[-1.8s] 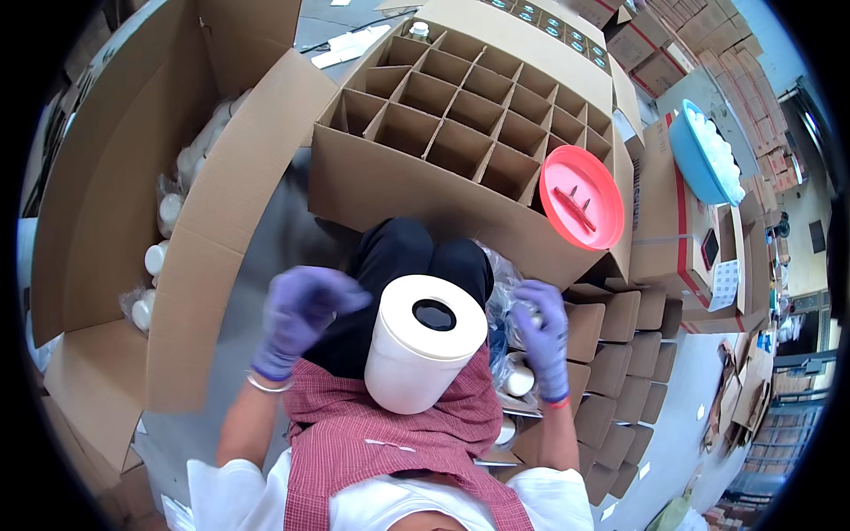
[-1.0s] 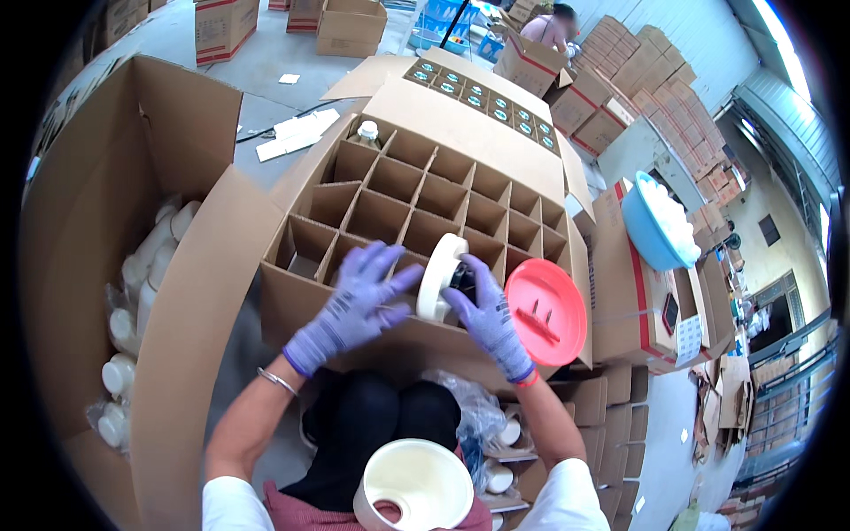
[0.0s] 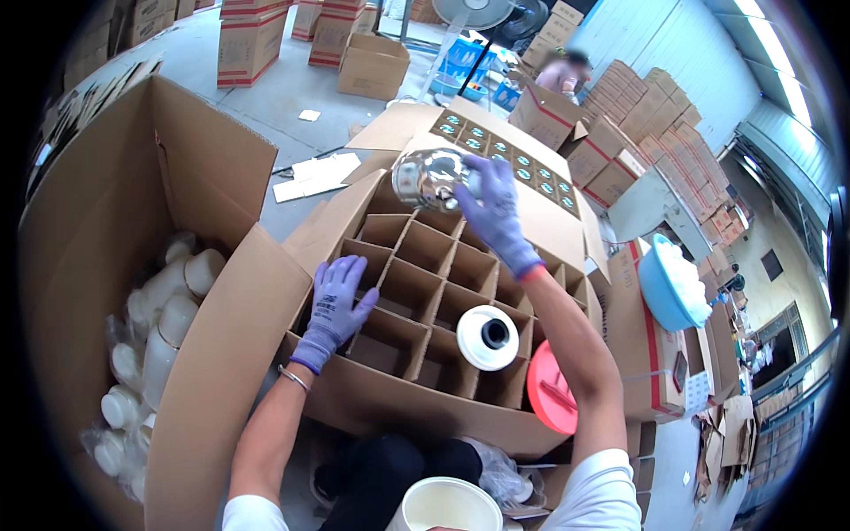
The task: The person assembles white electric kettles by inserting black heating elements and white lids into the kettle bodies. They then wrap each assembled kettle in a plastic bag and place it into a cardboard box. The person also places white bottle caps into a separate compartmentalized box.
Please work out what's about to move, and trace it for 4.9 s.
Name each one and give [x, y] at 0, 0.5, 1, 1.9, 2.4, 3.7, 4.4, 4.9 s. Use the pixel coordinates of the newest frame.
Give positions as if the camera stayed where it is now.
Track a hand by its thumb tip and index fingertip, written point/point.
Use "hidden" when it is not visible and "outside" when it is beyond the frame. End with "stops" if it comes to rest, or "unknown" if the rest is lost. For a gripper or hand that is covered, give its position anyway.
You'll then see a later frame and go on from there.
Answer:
white kettle body with handle: [445, 511] [445, 511] [445, 511] [404, 508] [424, 509] outside outside outside
round white base lid with black center: [487, 337] [487, 337] [487, 337] [487, 337] [487, 337] [430, 438] [447, 476] [420, 528]
silver glass flask liner: [434, 181] [521, 464] [428, 512] outside hidden outside outside hidden
left hand: [374, 293]/[361, 260] [484, 499]/[501, 435] [399, 514]/[393, 443] outside/[392, 495] [413, 514]/[421, 466] [429, 489]/[438, 437] outside/[477, 494] outside
right hand: [459, 185]/[470, 158] [516, 409]/[496, 409] [505, 517]/[507, 496] outside outside [447, 479]/[474, 454] [495, 479]/[463, 491] [421, 529]/[413, 503]

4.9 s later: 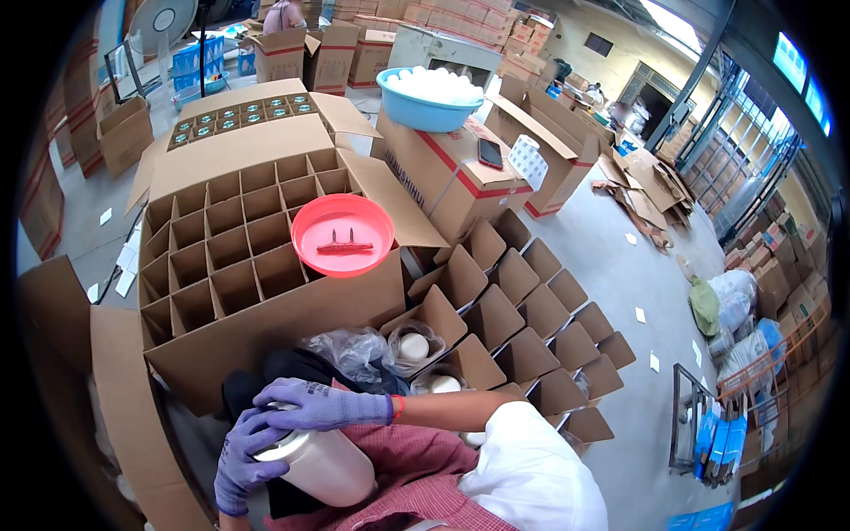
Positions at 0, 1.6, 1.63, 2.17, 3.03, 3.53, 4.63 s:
white kettle body with handle: [321, 465] [374, 467] [373, 467] [378, 461] [384, 475] [372, 462] [376, 445]
round white base lid with black center: [276, 425] [382, 436] [381, 438] [403, 428] [425, 453] [402, 443] [402, 409]
left hand: [291, 471]/[288, 428] [333, 446]/[344, 447] [335, 448]/[346, 448] [331, 451]/[342, 447] [329, 465]/[338, 455] [322, 442]/[337, 441] [321, 430]/[344, 431]
right hand: [277, 425]/[260, 407] [387, 460]/[343, 407] [390, 463]/[343, 411] [397, 431]/[360, 399] [427, 477]/[398, 413] [406, 463]/[369, 404] [415, 364]/[381, 328]

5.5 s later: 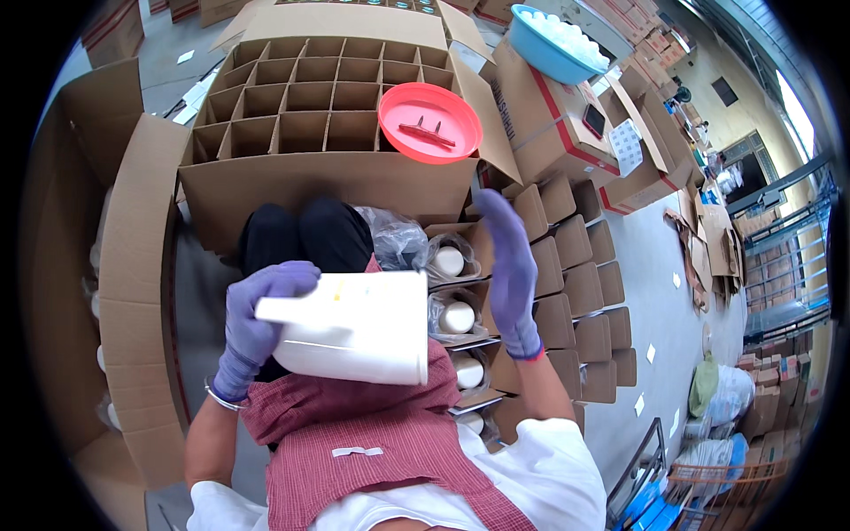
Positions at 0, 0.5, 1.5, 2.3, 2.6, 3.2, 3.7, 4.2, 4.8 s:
white kettle body with handle: [352, 327] [358, 285] [348, 247] [318, 169] [288, 95] [256, 110] [193, 230] [192, 239] [205, 177]
round white base lid with black center: [424, 327] [421, 265] [422, 236] [375, 145] hidden hidden hidden hidden hidden
white cup-shaped cap: hidden hidden hidden hidden hidden hidden [94, 361] [100, 332] [250, 224]
left hand: [300, 290]/[312, 286] [293, 273]/[307, 256] [298, 225]/[317, 210] [253, 162]/[274, 141] [267, 137]/[266, 112] [210, 157]/[220, 141] [186, 265]/[186, 249] [183, 274]/[193, 250] [211, 227]/[209, 200]
right hand: [500, 257]/[471, 212] [412, 276]/[410, 223] [411, 228]/[411, 174] [366, 153]/[360, 109] [423, 139]/[427, 127] [354, 107]/[349, 78] [96, 301]/[78, 299] [114, 298]/[112, 301] [286, 253]/[255, 233]

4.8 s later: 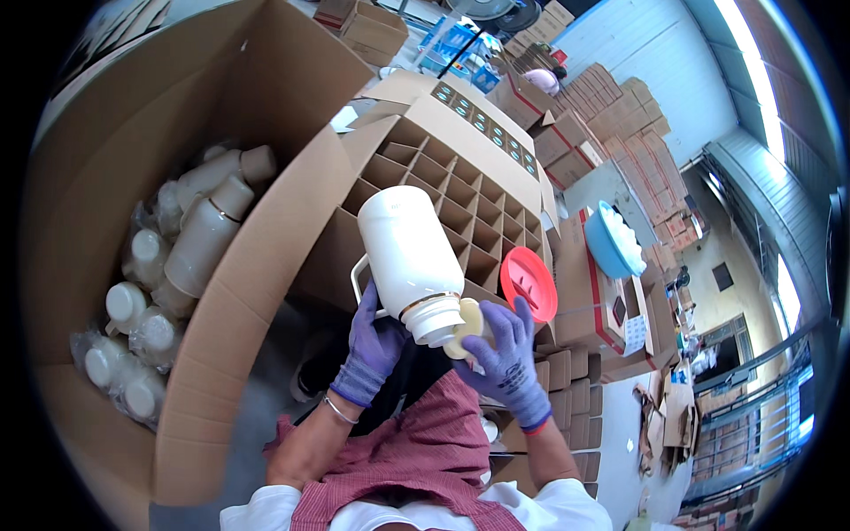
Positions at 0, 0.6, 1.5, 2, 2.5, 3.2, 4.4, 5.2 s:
white kettle body with handle: [409, 256] [475, 279] [460, 346] [449, 370] [423, 353] [460, 364] [449, 390] [449, 390]
round white base lid with black center: hidden hidden [487, 307] [474, 345] [461, 343] [499, 346] [476, 348] [476, 348]
white cup-shaped cap: [467, 329] [509, 330] [415, 409] hidden hidden hidden [417, 454] [417, 454]
red two-pronged wrench: [523, 285] [523, 285] [523, 285] [514, 286] [546, 298] [505, 328] hidden [529, 287]
clear plastic bag: hidden hidden hidden hidden hidden hidden [200, 251] [486, 241]
left hand: [399, 302]/[395, 274] [446, 305]/[456, 293] [416, 330]/[413, 326] [404, 339]/[401, 347] [386, 307]/[380, 317] [416, 355]/[419, 338] [195, 214]/[200, 189] [478, 279]/[476, 254]
right hand: [465, 356]/[471, 338] [499, 349]/[536, 323] [510, 292]/[513, 284] [519, 289]/[524, 277] [548, 295]/[541, 290] [495, 337]/[491, 341] [452, 256]/[443, 228] [521, 221]/[489, 210]

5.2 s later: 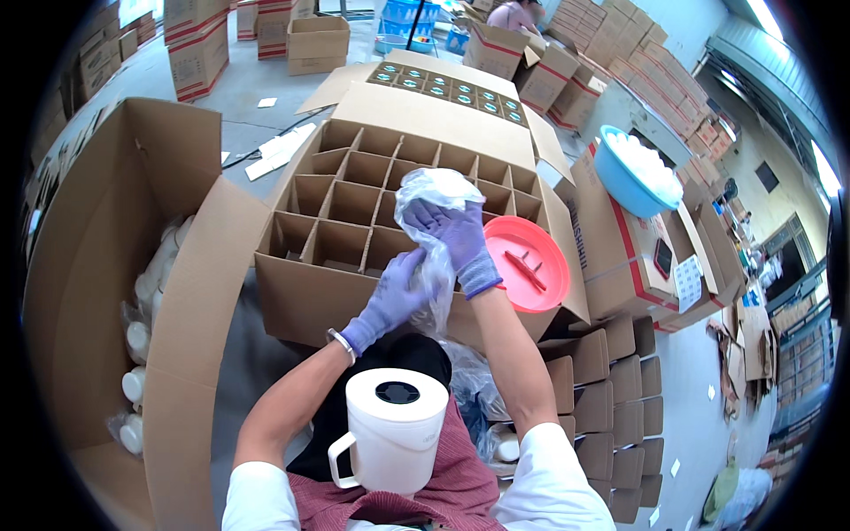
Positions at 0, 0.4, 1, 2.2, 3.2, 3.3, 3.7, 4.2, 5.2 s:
white kettle body with handle: [394, 435] [394, 435] [394, 435] [645, 496] hidden hidden hidden hidden hidden
red two-pronged wrench: [525, 271] [525, 271] [525, 271] [525, 271] [525, 271] [525, 271] [525, 271] [525, 271] [667, 283]
round red plastic tray: [526, 264] [526, 264] [526, 264] [526, 264] [526, 264] [526, 264] [520, 257] [521, 259] [667, 280]
clear plastic bag: [434, 232] [408, 271] [411, 410] [619, 493] hidden hidden hidden hidden hidden
cardboard box with grid dividers: [392, 219] [392, 219] [392, 219] [392, 219] [392, 219] [392, 219] [392, 219] [392, 219] [417, 230]
left hand: [431, 285]/[423, 253] [349, 266]/[374, 259] [315, 478]/[324, 479] outside [337, 278]/[339, 248] [307, 285]/[302, 253] [192, 320]/[173, 280] [196, 323]/[182, 275] [275, 281]/[278, 247]
right hand: [475, 191]/[435, 189] [439, 289]/[442, 261] [426, 456]/[425, 442] outside/[655, 530] [569, 385]/[588, 356] [536, 346]/[553, 307] [514, 306]/[515, 285] [507, 303]/[505, 284] [643, 306]/[646, 294]

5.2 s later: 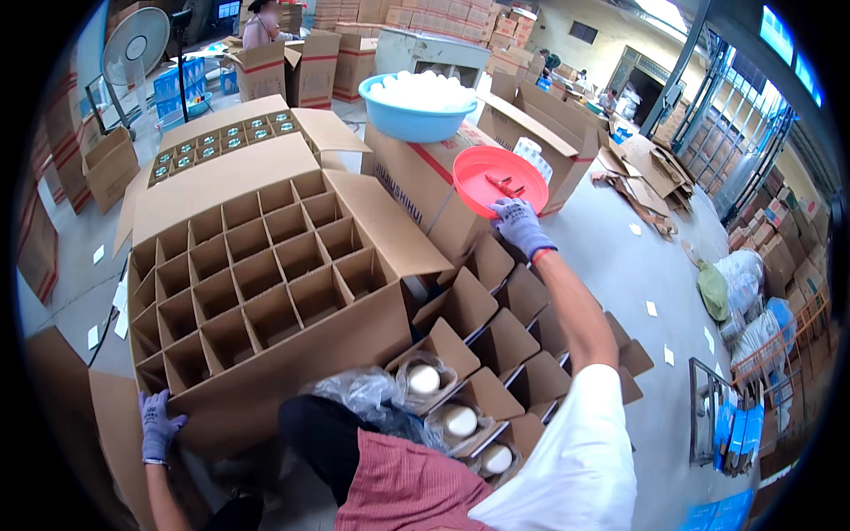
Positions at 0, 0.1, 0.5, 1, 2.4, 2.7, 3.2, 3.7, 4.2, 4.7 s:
red two-pronged wrench: [502, 186] [496, 172] [489, 170] stops
round red plastic tray: [499, 183] [494, 169] [484, 165] stops
cardboard box with grid dividers: [259, 292] [260, 289] [260, 295] [226, 270] [79, 125] [143, 110] [188, 165] [186, 148] [192, 156] [196, 148]
left hand: [185, 421]/[166, 392] [185, 424]/[167, 398] [178, 414]/[165, 410] [141, 360]/[122, 350] unknown
right hand: [493, 222]/[489, 209] [487, 202]/[485, 191] [430, 239]/[422, 213] [344, 429]/[338, 414] [161, 3]/[153, 28] [199, 24]/[215, 30] [193, 131]/[221, 121] [236, 161]/[225, 182] [224, 114]/[235, 122] [150, 262]/[153, 251]

